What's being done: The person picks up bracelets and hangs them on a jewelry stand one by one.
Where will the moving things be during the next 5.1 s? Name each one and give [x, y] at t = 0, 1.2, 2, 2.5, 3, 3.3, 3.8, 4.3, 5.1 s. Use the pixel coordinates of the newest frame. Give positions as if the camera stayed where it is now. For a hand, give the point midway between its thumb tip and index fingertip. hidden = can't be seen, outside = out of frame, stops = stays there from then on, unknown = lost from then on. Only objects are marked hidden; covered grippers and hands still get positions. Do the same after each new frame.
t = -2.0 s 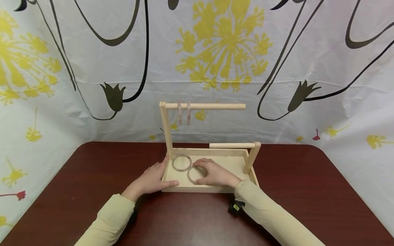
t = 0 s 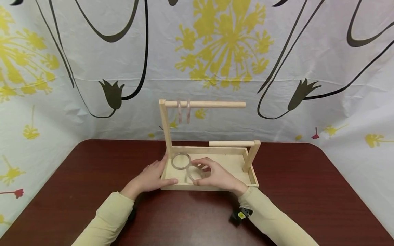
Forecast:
translucent pink bangle bracelet: [196, 173] [209, 169] [218, 162] [227, 148] [237, 132] [242, 124] [247, 114] [239, 111] [226, 110]
right hand: [195, 172] [209, 167] [219, 161] [229, 148] [240, 131] [246, 124] [251, 113] [242, 110] [230, 109]

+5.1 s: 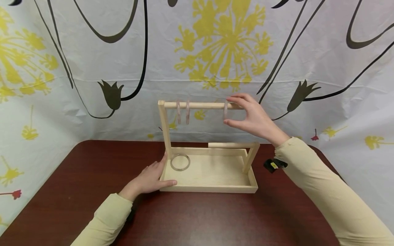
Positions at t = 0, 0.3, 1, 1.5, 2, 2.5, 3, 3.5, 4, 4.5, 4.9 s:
translucent pink bangle bracelet: [225, 111] [221, 111] [211, 111] [203, 111] stops
right hand: [229, 110] [225, 110] [214, 110] [206, 110] [204, 110] [206, 111] [205, 124] [200, 144] [189, 158] [183, 165] [180, 165]

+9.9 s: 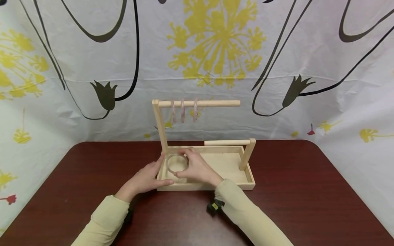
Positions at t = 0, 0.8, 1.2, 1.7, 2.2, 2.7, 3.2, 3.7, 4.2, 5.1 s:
translucent pink bangle bracelet: [177, 164] [175, 168] [179, 169] [188, 168] [202, 152] [217, 138] [232, 125] [239, 111] [234, 108] [224, 110]
right hand: [179, 164] [178, 168] [181, 170] [190, 169] [205, 153] [220, 138] [235, 125] [243, 111] [238, 106] [228, 107]

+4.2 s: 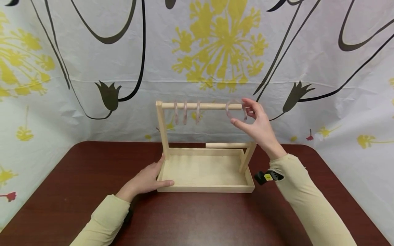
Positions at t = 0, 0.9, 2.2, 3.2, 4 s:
translucent pink bangle bracelet: [236, 111] [226, 113] [213, 112] stops
right hand: [240, 109] [230, 110] [217, 109] [220, 109] [256, 123]

